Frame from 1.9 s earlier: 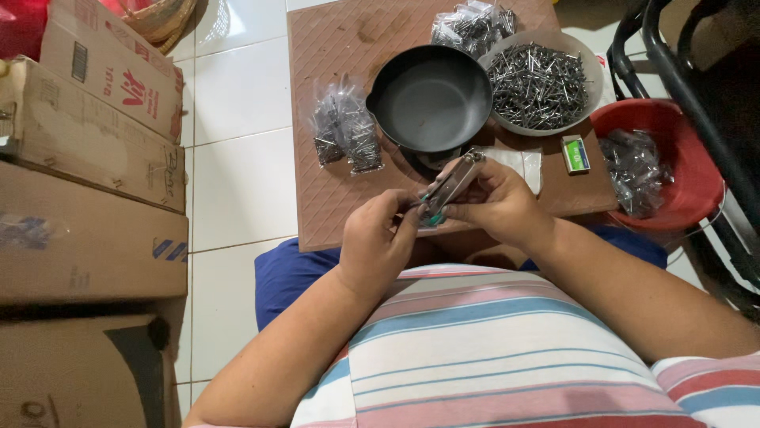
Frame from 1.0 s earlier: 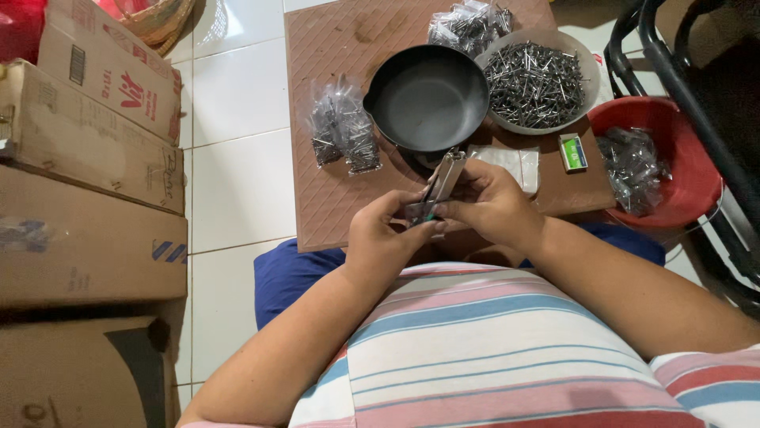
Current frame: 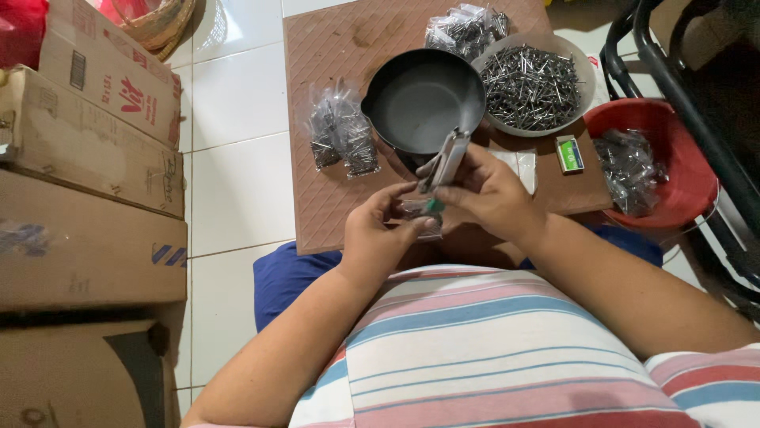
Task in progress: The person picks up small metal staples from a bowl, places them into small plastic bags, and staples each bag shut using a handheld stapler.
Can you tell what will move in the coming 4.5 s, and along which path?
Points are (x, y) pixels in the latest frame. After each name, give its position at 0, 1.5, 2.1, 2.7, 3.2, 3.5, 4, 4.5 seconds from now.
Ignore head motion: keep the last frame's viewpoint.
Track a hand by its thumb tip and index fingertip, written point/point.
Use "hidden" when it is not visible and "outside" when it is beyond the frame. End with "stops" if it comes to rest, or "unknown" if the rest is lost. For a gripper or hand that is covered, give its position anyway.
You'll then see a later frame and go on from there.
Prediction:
metal stapler with green tip: (443, 169) (467, 5) outside (427, 164) (446, 178) (434, 197) (439, 190) (439, 190)
small plastic bag of nails: (420, 218) (452, 26) hidden hidden hidden hidden hidden hidden
small plastic bag of nails: (324, 146) (324, 146) (321, 133) (390, 194) (414, 220) (414, 225) (410, 231) (410, 230)
left hand: (431, 218)/(414, 185) (339, 159)/(332, 158) (337, 145)/(342, 148) (368, 171)/(371, 173) (400, 190)/(404, 185) (404, 193)/(407, 188) (412, 200)/(412, 198) (404, 202)/(401, 186)
right hand: (430, 194)/(435, 167) (482, 23)/(473, 17) outside (397, 187)/(405, 175) (420, 190)/(422, 180) (410, 212)/(415, 204) (413, 210)/(418, 200) (416, 204)/(420, 201)

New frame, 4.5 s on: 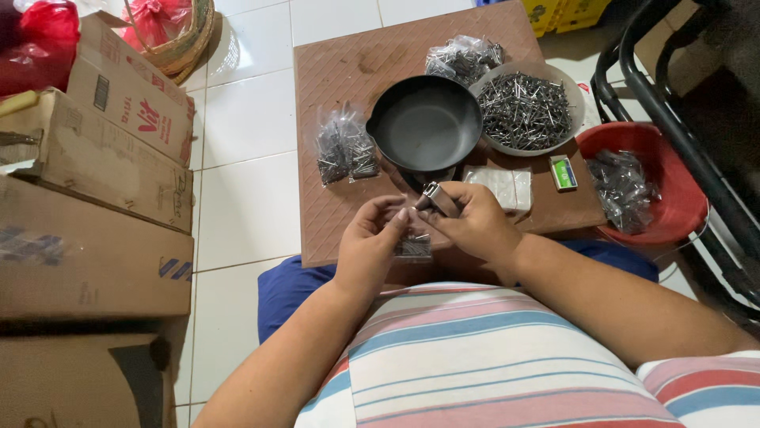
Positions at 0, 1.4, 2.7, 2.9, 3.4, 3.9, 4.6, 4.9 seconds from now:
left hand: (407, 211)/(404, 197) (417, 224)/(412, 211) (413, 223)/(411, 212) (413, 224)/(410, 213) (406, 226)/(409, 216) (400, 223)/(410, 219) (396, 235)/(411, 230) (408, 224)/(406, 206)
right hand: (418, 213)/(421, 210) (420, 219)/(423, 201) (426, 215)/(426, 204) (430, 223)/(432, 220) (417, 218)/(441, 220) (417, 218)/(423, 217) (427, 224)/(431, 209) (423, 222)/(430, 209)

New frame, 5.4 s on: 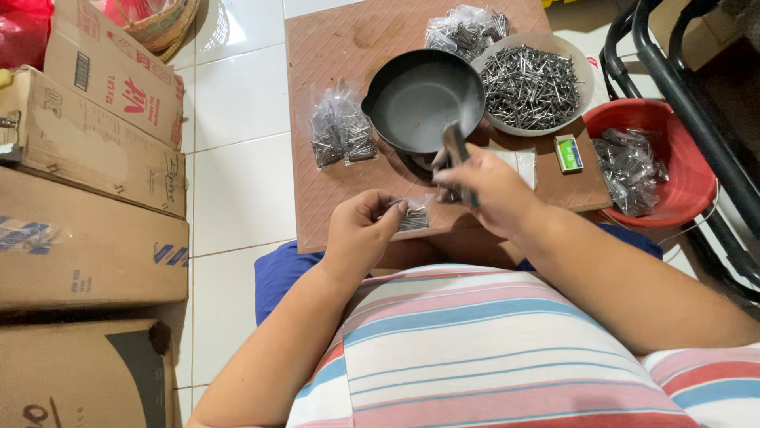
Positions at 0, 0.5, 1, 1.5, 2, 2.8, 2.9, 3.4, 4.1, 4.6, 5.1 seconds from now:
metal stapler with green tip: (458, 163) (448, 172) (439, 187) (439, 182) (436, 180) (436, 182) (435, 181) (474, 145) (469, 93) outside (503, 15)
small plastic bag of nails: (411, 215) (414, 215) (420, 216) (416, 216) (422, 221) (424, 222) (424, 221) (413, 208) (445, 116) (513, 8) (497, 28)
left hand: (402, 205)/(403, 203) (406, 206)/(406, 199) (414, 205)/(407, 201) (436, 230)/(414, 198) (435, 223)/(417, 200) (429, 219)/(415, 201) (430, 219)/(417, 198) (418, 204)/(409, 188) (386, 179)/(386, 177) (351, 161)/(361, 172) (340, 154)/(343, 155)
right hand: (433, 174)/(436, 164) (436, 189)/(432, 160) (424, 207)/(426, 172) (426, 202)/(430, 175) (427, 190)/(428, 172) (423, 197)/(427, 183) (422, 198)/(426, 180) (456, 152)/(457, 137) (458, 117)/(461, 117) outside/(527, 1) (510, 34)/(508, 23)

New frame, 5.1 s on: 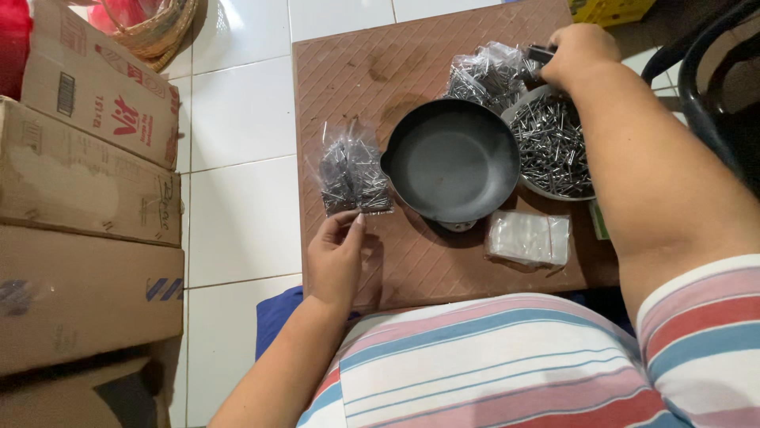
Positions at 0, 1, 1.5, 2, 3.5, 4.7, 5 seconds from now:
metal stapler with green tip: (541, 55) (476, 216) (473, 267) (495, 273) (520, 284) (497, 308) (500, 305)
small plastic bag of nails: (340, 194) (347, 207) (427, 304) (434, 311) (450, 310) (449, 321) (451, 324)
left hand: (360, 217)/(362, 215) (364, 220)/(362, 217) (412, 294)/(413, 294) (455, 324)/(442, 295) (430, 308)/(451, 300) (434, 287)/(442, 267) (440, 291)/(445, 272)
right hand: (549, 77)/(546, 63) (466, 229)/(462, 222) (444, 281)/(445, 276) (467, 289)/(473, 286) (472, 295)/(476, 280) (453, 317)/(460, 304) (459, 310)/(459, 304)

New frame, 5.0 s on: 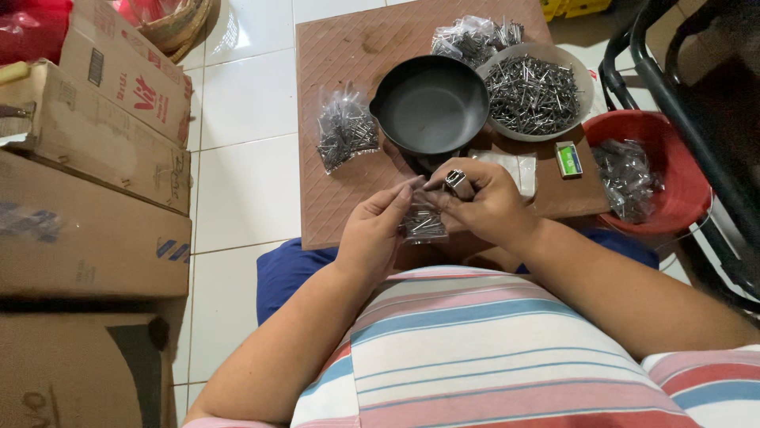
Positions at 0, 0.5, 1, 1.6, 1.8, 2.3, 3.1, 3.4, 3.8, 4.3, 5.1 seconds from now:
small plastic bag of nails: (423, 218) (423, 215) (419, 218) (431, 212) (433, 213) (436, 222) (428, 231) (432, 233) (433, 230) (434, 230) (428, 225)
left hand: (412, 187)/(418, 176) (409, 196)/(410, 177) (413, 193)/(412, 174) (423, 200)/(424, 197) (428, 203)/(425, 195) (427, 202)/(424, 197) (416, 212)/(418, 201) (417, 213)/(423, 202) (427, 207)/(426, 203) (422, 209)/(424, 199) (408, 212)/(417, 206)
right hand: (426, 194)/(425, 185) (429, 189)/(428, 176) (428, 191)/(427, 186) (436, 191)/(434, 190) (439, 196)/(434, 192) (429, 201)/(435, 177) (431, 211)/(427, 202) (431, 215)/(427, 198) (437, 216)/(435, 195) (436, 209)/(434, 194) (435, 215)/(460, 214)

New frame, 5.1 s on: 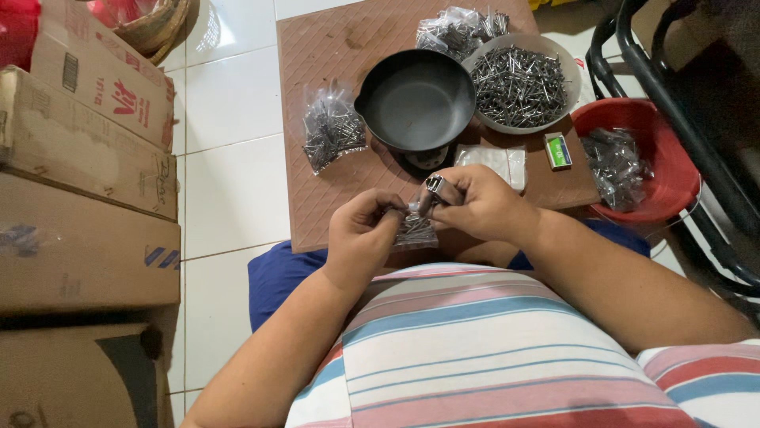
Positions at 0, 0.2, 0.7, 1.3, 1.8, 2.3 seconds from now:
metal stapler with green tip: (442, 190) (444, 184) (439, 192) (441, 189) (458, 170) (442, 188)
left hand: (395, 213)/(403, 207) (393, 212)/(401, 210) (399, 220)/(412, 221) (403, 204)/(402, 206) (401, 201)/(401, 201) (407, 203)/(404, 203)
right hand: (422, 215)/(447, 214) (420, 212)/(429, 207) (417, 212)/(425, 209) (427, 209)/(444, 214) (451, 166)/(441, 149) (443, 197)/(435, 166)

